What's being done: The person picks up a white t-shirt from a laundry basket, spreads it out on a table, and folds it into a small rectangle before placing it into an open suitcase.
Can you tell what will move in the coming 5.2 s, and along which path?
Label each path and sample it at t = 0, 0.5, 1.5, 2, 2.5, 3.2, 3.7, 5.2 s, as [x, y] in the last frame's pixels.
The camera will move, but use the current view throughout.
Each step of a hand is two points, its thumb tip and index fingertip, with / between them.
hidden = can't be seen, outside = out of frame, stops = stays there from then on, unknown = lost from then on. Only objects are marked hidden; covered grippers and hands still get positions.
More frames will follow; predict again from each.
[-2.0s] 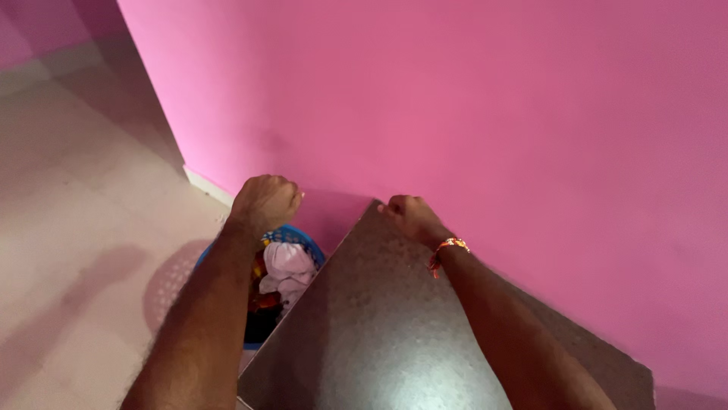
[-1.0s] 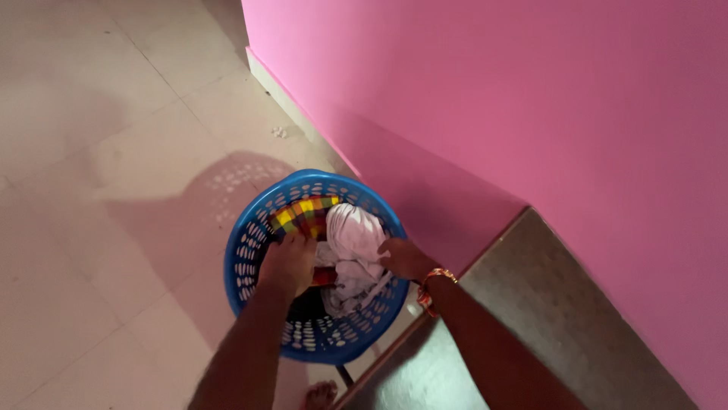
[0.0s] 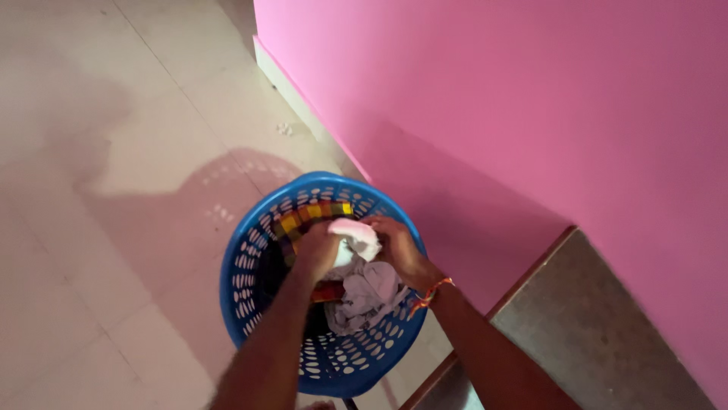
white t-shirt: [353, 243] [385, 259] outside outside outside outside outside outside
left hand: [340, 227]/[343, 227] [416, 185]/[426, 200] outside outside outside outside outside outside
right hand: [378, 228]/[362, 229] [382, 295]/[382, 270] outside unknown

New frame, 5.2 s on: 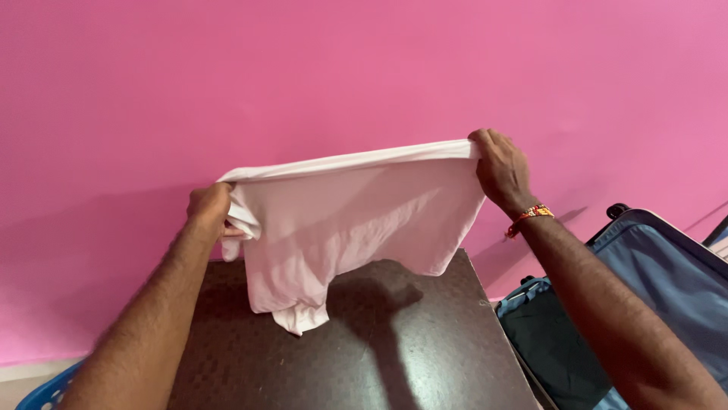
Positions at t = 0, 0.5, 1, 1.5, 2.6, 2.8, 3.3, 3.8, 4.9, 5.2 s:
white t-shirt: [347, 219] [356, 220] [330, 230] [346, 234] [330, 243] [335, 266] [325, 244] [324, 229] [338, 340] [341, 341]
left hand: [228, 186]/[227, 195] [219, 174]/[224, 184] [201, 169]/[206, 181] [202, 172]/[199, 173] [163, 165]/[115, 166] [164, 179]/[113, 180] [178, 183]/[168, 189] [146, 148]/[116, 151] [222, 351]/[195, 344] [257, 349]/[244, 348]
right hand: [486, 146]/[474, 139] [504, 142]/[497, 138] [494, 186]/[481, 190] [509, 161]/[493, 159] [490, 188]/[494, 204] [481, 199]/[485, 216] [490, 173]/[479, 178] [483, 183]/[482, 200] [385, 314]/[384, 308] [362, 360]/[366, 316]

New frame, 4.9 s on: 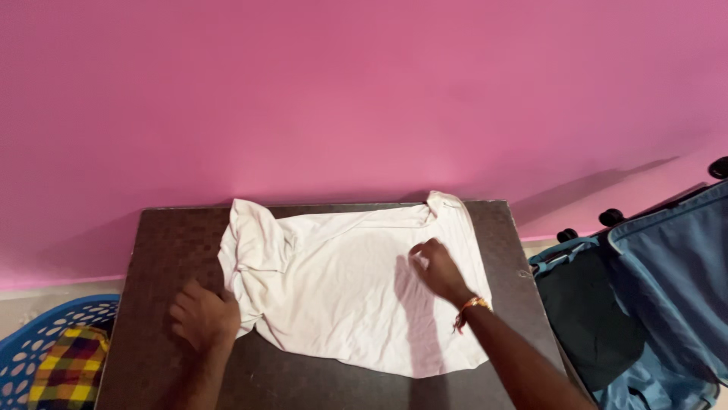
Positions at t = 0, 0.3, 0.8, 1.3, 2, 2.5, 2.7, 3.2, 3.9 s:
white t-shirt: [358, 285] [361, 289] [340, 293] [340, 308] [342, 310] [338, 287] [336, 286] [336, 293] [334, 285]
left hand: [230, 290]/[199, 282] [268, 293]/[254, 290] [181, 343]/[171, 343] [265, 337]/[248, 335] [234, 263]/[239, 265] [266, 288]/[263, 285] [272, 301]/[261, 264] [263, 365]/[257, 347] [246, 348]/[230, 323]
right hand: [413, 261]/[413, 253] [383, 308]/[391, 261] [389, 302]/[400, 270] [424, 315]/[433, 289] [433, 246]/[431, 250] [398, 267]/[409, 241] [402, 277]/[415, 248] [407, 319]/[419, 315] [397, 356]/[397, 348]

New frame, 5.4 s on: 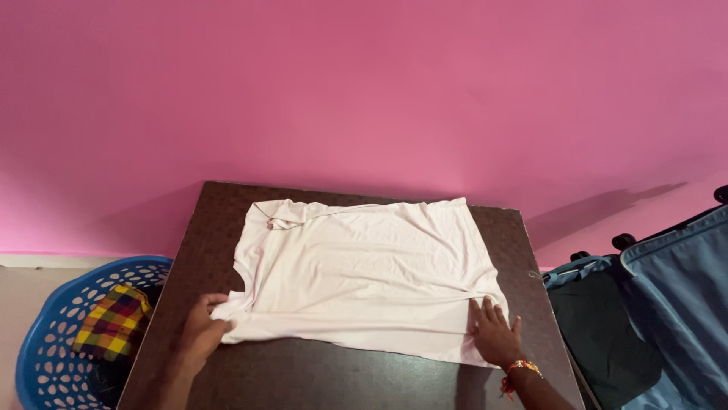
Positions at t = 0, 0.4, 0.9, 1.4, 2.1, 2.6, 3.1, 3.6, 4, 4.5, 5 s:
white t-shirt: [366, 276] [365, 277] [362, 268] [357, 257] [368, 249] [362, 259] [364, 256] [359, 288] [354, 283] [355, 258] [356, 255]
left hand: [231, 325]/[225, 302] [226, 319]/[228, 308] [264, 266]/[254, 237] [291, 324]/[283, 309] [278, 274]/[287, 264] [266, 258]/[266, 261] [290, 303]/[289, 299] [294, 298]/[282, 308] [277, 300]/[264, 275] [306, 229]/[295, 201] [310, 255]/[302, 227]
right hand: [472, 327]/[475, 299] [445, 323]/[441, 301] [418, 300]/[425, 273] [392, 327]/[398, 311] [407, 296]/[407, 294] [409, 284]/[412, 292] [398, 307]/[405, 293] [436, 295]/[437, 290] [443, 303]/[456, 285] [419, 231]/[425, 213] [414, 243]/[424, 224]

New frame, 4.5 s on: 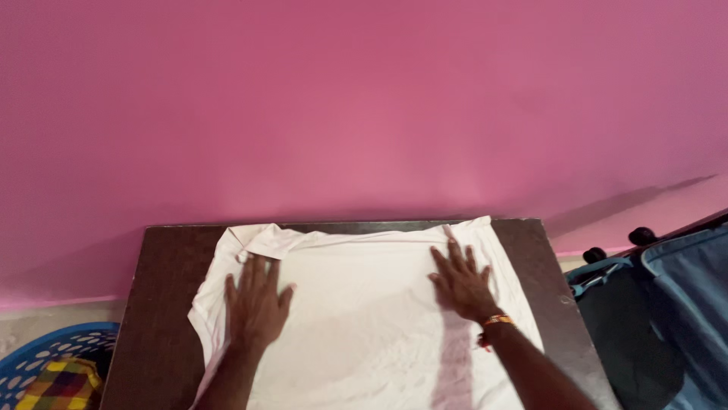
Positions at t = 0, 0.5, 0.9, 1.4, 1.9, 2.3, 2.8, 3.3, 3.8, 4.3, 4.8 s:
white t-shirt: [358, 325] [362, 326] [371, 320] [369, 314] [369, 318] [362, 343] [367, 368] [371, 378] [369, 365] [371, 365] [375, 332]
left hand: [292, 289]/[276, 254] [301, 327]/[288, 291] [279, 331]/[263, 294] [297, 298]/[280, 264] [294, 298]/[271, 262] [290, 398]/[264, 355] outside/[243, 397] outside outside outside [269, 339]/[253, 324]
right hand: [432, 276]/[436, 252] [429, 298]/[438, 269] [474, 317]/[481, 289] [479, 269]/[481, 246] [468, 298]/[484, 267] [458, 353]/[478, 317] [470, 391]/[483, 350] outside/[498, 391] outside outside [510, 339]/[507, 337]

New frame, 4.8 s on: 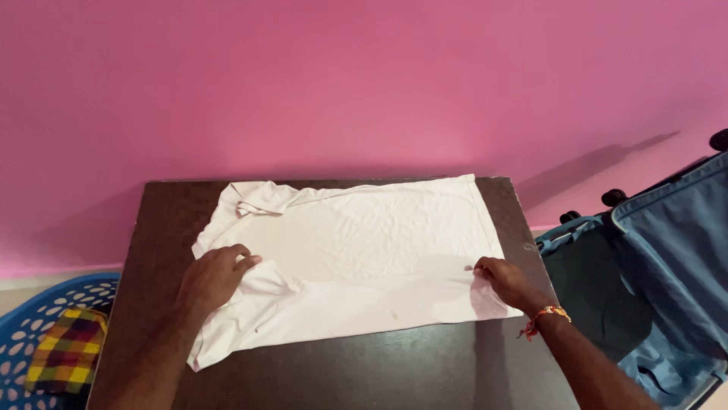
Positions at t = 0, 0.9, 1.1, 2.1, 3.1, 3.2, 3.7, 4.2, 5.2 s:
white t-shirt: [355, 262] [355, 259] [356, 255] [351, 261] [354, 257] [353, 258] [339, 267] [342, 262] [344, 255]
left hand: [260, 263]/[246, 252] [232, 286]/[225, 274] [216, 298]/[195, 281] [212, 314]/[198, 303] [230, 247]/[220, 240] [251, 272]/[243, 260] [261, 299]/[231, 262] [257, 300]/[228, 264] [248, 208]/[251, 206]
right hand: [478, 270]/[477, 270] [470, 274]/[476, 249] [348, 275]/[352, 255] [283, 247]/[279, 238] [271, 306]/[267, 272] [268, 301]/[265, 267] [456, 272]/[465, 244] [431, 285]/[437, 254] [452, 188]/[452, 177]

